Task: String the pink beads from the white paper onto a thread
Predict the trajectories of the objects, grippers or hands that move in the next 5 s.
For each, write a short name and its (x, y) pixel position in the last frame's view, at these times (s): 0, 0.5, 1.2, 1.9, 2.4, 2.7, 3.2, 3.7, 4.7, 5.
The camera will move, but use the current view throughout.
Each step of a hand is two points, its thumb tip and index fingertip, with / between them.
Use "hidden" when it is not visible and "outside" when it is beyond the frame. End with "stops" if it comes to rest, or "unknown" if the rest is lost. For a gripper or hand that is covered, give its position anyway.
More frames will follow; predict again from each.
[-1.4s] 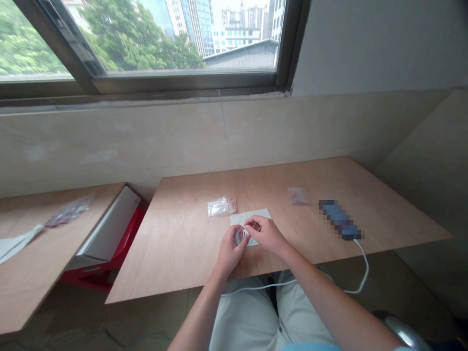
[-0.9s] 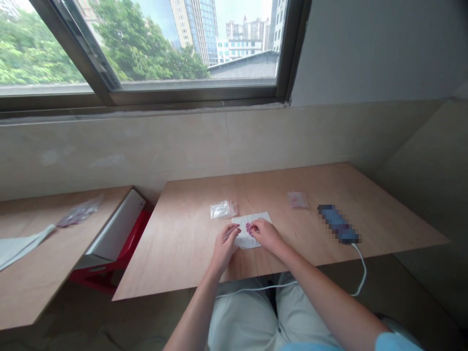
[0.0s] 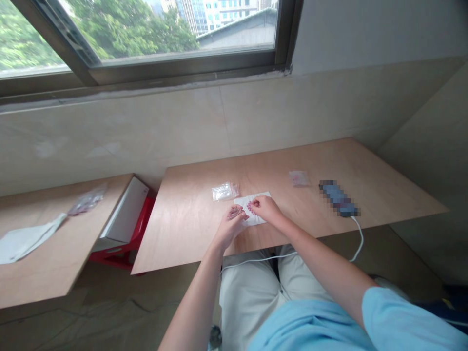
right hand: (252, 205)/(253, 208) (252, 204)/(250, 205) (261, 209)/(257, 207) (259, 206)/(258, 206) (259, 209)/(256, 209) (259, 192)/(259, 195) (258, 198)/(257, 200) (257, 206)/(257, 206) (247, 203)/(248, 204) (254, 207)/(253, 208)

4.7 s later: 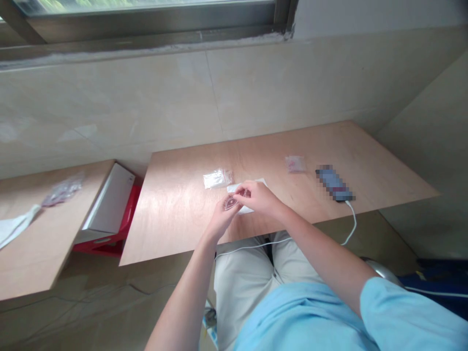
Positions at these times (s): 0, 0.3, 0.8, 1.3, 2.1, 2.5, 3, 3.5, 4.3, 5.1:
small clear zip bag: (231, 205) (230, 208) (230, 211) (226, 201) (228, 203) (231, 204) (230, 209) (230, 203) (253, 210) (266, 216)
left hand: (244, 202)/(244, 197) (232, 196)/(232, 192) (231, 196)/(232, 194) (239, 199)/(234, 198) (242, 202)/(238, 201) (246, 203)/(245, 199) (239, 199)/(237, 199) (243, 201)/(241, 201) (247, 192)/(255, 187) (259, 208)/(258, 206)
right hand: (240, 191)/(240, 192) (247, 195)/(246, 196) (253, 198)/(250, 198) (251, 192)/(251, 192) (248, 188)/(249, 189) (242, 192)/(240, 194) (261, 195)/(259, 192) (257, 188)/(256, 189) (270, 210)/(267, 212) (275, 214)/(270, 217)

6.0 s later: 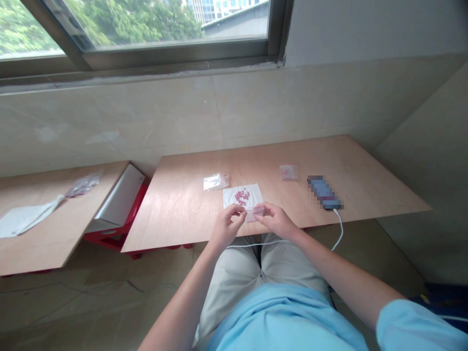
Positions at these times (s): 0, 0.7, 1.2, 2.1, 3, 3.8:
small clear zip bag: (252, 214) (254, 220) (254, 221) (253, 214) (289, 167) (288, 173)
left hand: (246, 214)/(247, 215) (252, 221)/(255, 223) (252, 221)/(253, 224) (245, 214)/(246, 216) (238, 207)/(238, 207) (219, 186)/(218, 170)
right hand: (256, 218)/(254, 211) (258, 220)/(256, 222) (258, 221)/(256, 223) (265, 212)/(264, 213) (289, 162)/(291, 157) (267, 214)/(263, 211)

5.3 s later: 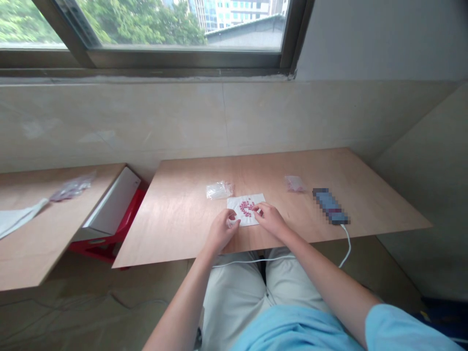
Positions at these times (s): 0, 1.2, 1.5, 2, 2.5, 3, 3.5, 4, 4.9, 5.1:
left hand: (238, 222)/(237, 218) (242, 221)/(240, 219) (242, 221)/(240, 218) (241, 221)/(240, 218) (241, 222)/(240, 219) (241, 222)/(240, 219) (241, 223)/(240, 219) (242, 222)/(240, 219) (244, 214)/(243, 212) (236, 208)/(239, 205)
right hand: (256, 214)/(252, 213) (253, 214)/(250, 211) (251, 215)/(249, 213) (241, 213)/(240, 213) (254, 210)/(252, 208) (250, 209)/(250, 211) (254, 207)/(253, 205) (255, 206)/(253, 205) (252, 198)/(250, 198) (251, 199)/(249, 199)

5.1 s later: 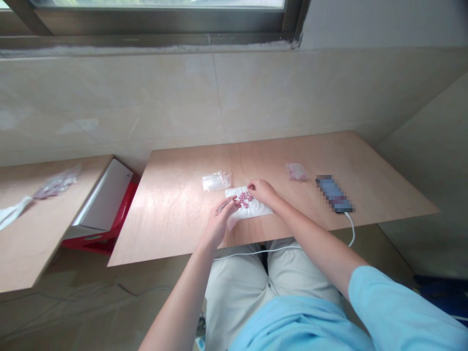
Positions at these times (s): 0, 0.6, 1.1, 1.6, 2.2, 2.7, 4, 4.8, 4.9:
small clear zip bag: (230, 216) (230, 214) (231, 222) (229, 219) (228, 226) (228, 224) (233, 220) (233, 227) (232, 227)
left hand: (234, 203)/(237, 198) (244, 211)/(244, 208) (231, 203)/(235, 202) (238, 211)/(238, 208) (232, 206)/(234, 208) (228, 204)/(231, 203) (232, 208)/(234, 204) (239, 211)/(239, 207) (238, 211)/(238, 207)
right hand: (250, 190)/(248, 191) (235, 199)/(233, 196) (254, 204)/(253, 206) (258, 204)/(255, 205) (254, 197)/(251, 196) (256, 197)/(252, 196) (241, 223)/(237, 225) (235, 234)/(235, 235) (234, 236)/(235, 235)

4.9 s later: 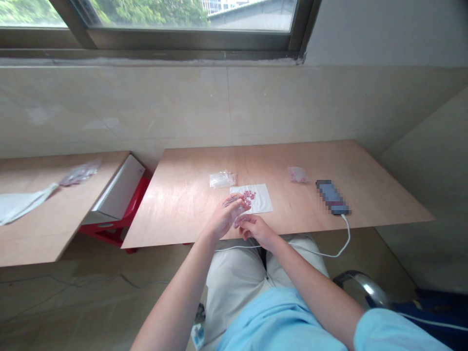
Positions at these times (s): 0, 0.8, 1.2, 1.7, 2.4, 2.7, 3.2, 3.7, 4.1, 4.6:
small clear zip bag: (236, 216) (236, 201) (237, 205) (259, 219) (270, 224) (270, 221) (273, 219) (271, 222) stops
left hand: (242, 202)/(243, 199) (246, 205)/(243, 203) (249, 205)/(248, 202) (256, 201)/(267, 200) (265, 219)/(263, 221) (270, 224)/(266, 224) (269, 222)/(268, 217) (267, 219)/(265, 221) (272, 225)/(271, 226) (271, 227)/(273, 230)
right hand: (238, 225)/(237, 226) (257, 189)/(256, 189) (248, 200)/(246, 202) (275, 218)/(271, 219) (273, 225)/(268, 227) (273, 224)/(268, 225) (277, 218)/(273, 218) (272, 223)/(268, 220) (274, 224)/(270, 224) (276, 225)/(271, 225)

